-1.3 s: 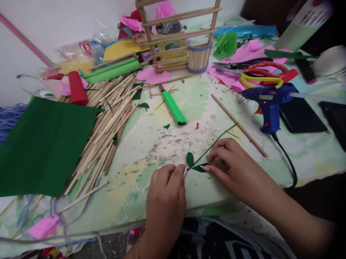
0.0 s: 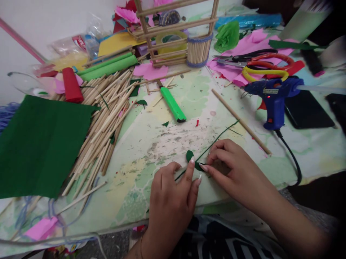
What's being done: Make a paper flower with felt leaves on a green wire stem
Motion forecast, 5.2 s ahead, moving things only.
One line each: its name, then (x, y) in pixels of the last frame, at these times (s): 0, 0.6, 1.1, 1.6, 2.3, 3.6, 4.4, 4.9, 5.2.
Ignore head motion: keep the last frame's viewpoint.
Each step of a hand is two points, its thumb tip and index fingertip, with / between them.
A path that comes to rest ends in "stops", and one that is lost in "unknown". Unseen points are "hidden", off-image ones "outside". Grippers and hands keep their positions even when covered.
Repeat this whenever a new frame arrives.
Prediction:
pointed green felt leaf: (200, 166) (203, 166) (202, 165) (203, 166) (212, 167) (222, 162) (191, 156) (193, 159) (194, 159)
green wire stem with one leaf: (200, 158) (200, 158) (199, 158) (199, 158) (201, 163) (205, 164) stops
blue hot glue gun: (273, 96) (273, 96) (273, 96) (273, 96) (273, 96) (273, 96) (274, 97) (262, 99) (250, 105)
left hand: (194, 178)/(192, 162) (193, 177)/(193, 165) (193, 177)/(193, 165) (192, 176)/(193, 165) (177, 178)/(180, 163) (223, 173)/(224, 181) (190, 157)/(192, 165) (196, 163)/(193, 167) (197, 165)/(193, 167)
right hand: (207, 165)/(208, 166) (221, 156)/(216, 151) (224, 176)/(211, 169) (233, 165)/(225, 159) (216, 171)/(222, 169) (233, 176)/(234, 191) outside unknown

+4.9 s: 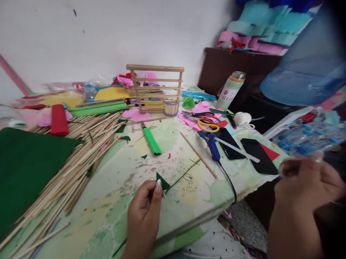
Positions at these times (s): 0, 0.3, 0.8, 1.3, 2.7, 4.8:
pointed green felt leaf: (162, 182) (163, 182) (164, 185) (165, 184) (160, 181) (170, 182)
scissors with yellow and red handles: (205, 123) (205, 123) (205, 123) (205, 123) (213, 117) hidden
blue hot glue gun: (210, 140) (206, 143) (195, 150) (219, 139) (213, 146) (213, 146)
left hand: (163, 183)/(162, 190) (164, 184)/(163, 190) (162, 185)/(164, 194) (162, 187)/(164, 197) (156, 183)/(161, 190) (163, 190)/(168, 197)
right hand: (309, 153)/(289, 164) (267, 139)/(272, 141) (203, 162)/(200, 151) (224, 147)/(221, 143) (217, 121)/(216, 118) unknown

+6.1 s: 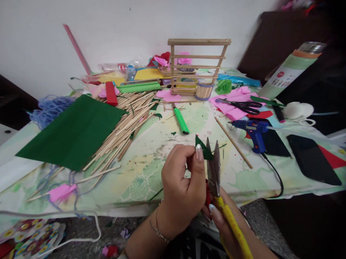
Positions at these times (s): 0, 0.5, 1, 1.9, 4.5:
scissors with yellow and red handles: (217, 196) (217, 197) (217, 197) (220, 197) (228, 194)
left hand: (197, 155)/(202, 162) (196, 155)/(201, 161) (196, 154)/(199, 163) (197, 153)/(200, 162) (207, 158)/(203, 156)
right hand: (204, 204)/(200, 202) (205, 208)/(202, 205) (205, 209)/(206, 209) (209, 207)/(212, 208) (225, 208)/(212, 209)

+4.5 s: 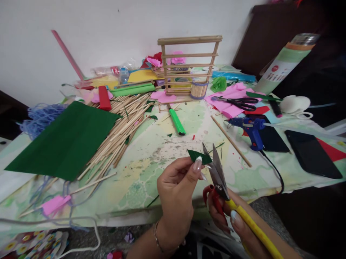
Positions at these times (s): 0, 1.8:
right hand: (223, 213)/(211, 214) (235, 212)/(219, 215)

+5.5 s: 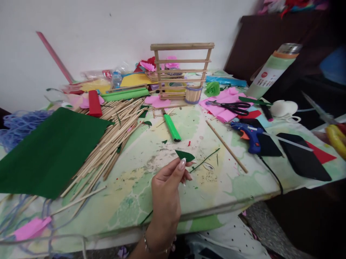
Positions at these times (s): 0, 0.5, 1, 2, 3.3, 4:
pointed green felt leaf: (185, 155) (186, 156) (180, 156) (219, 174) (198, 184) (188, 176)
green wire stem with one leaf: (195, 168) (195, 168) (195, 168) (183, 184) (189, 174) (185, 169)
scissors with yellow and red handles: hidden (290, 106) (249, 108) (251, 110) stops
left hand: (186, 162)/(184, 159) (188, 160)/(186, 158) (181, 161)/(179, 159) (162, 192)/(169, 187) (174, 183)/(178, 183) (172, 181)/(176, 178)

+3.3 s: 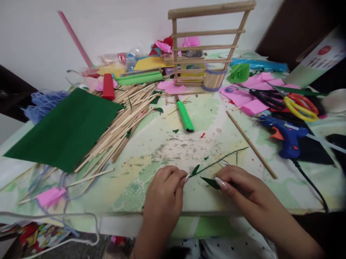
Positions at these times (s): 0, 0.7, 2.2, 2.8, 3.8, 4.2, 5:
pointed green felt leaf: (211, 183) (200, 173) stops
green wire stem with one leaf: (201, 170) (197, 165) stops
left hand: (182, 178)/(188, 178) (180, 175)/(186, 173) (184, 181)/(193, 171) stops
right hand: (220, 180)/(221, 192) (207, 170)/(207, 180) (206, 172)/(207, 174) (210, 183)/(201, 178) (213, 188)/(201, 177) (233, 190)/(224, 180) (211, 184)/(201, 175)

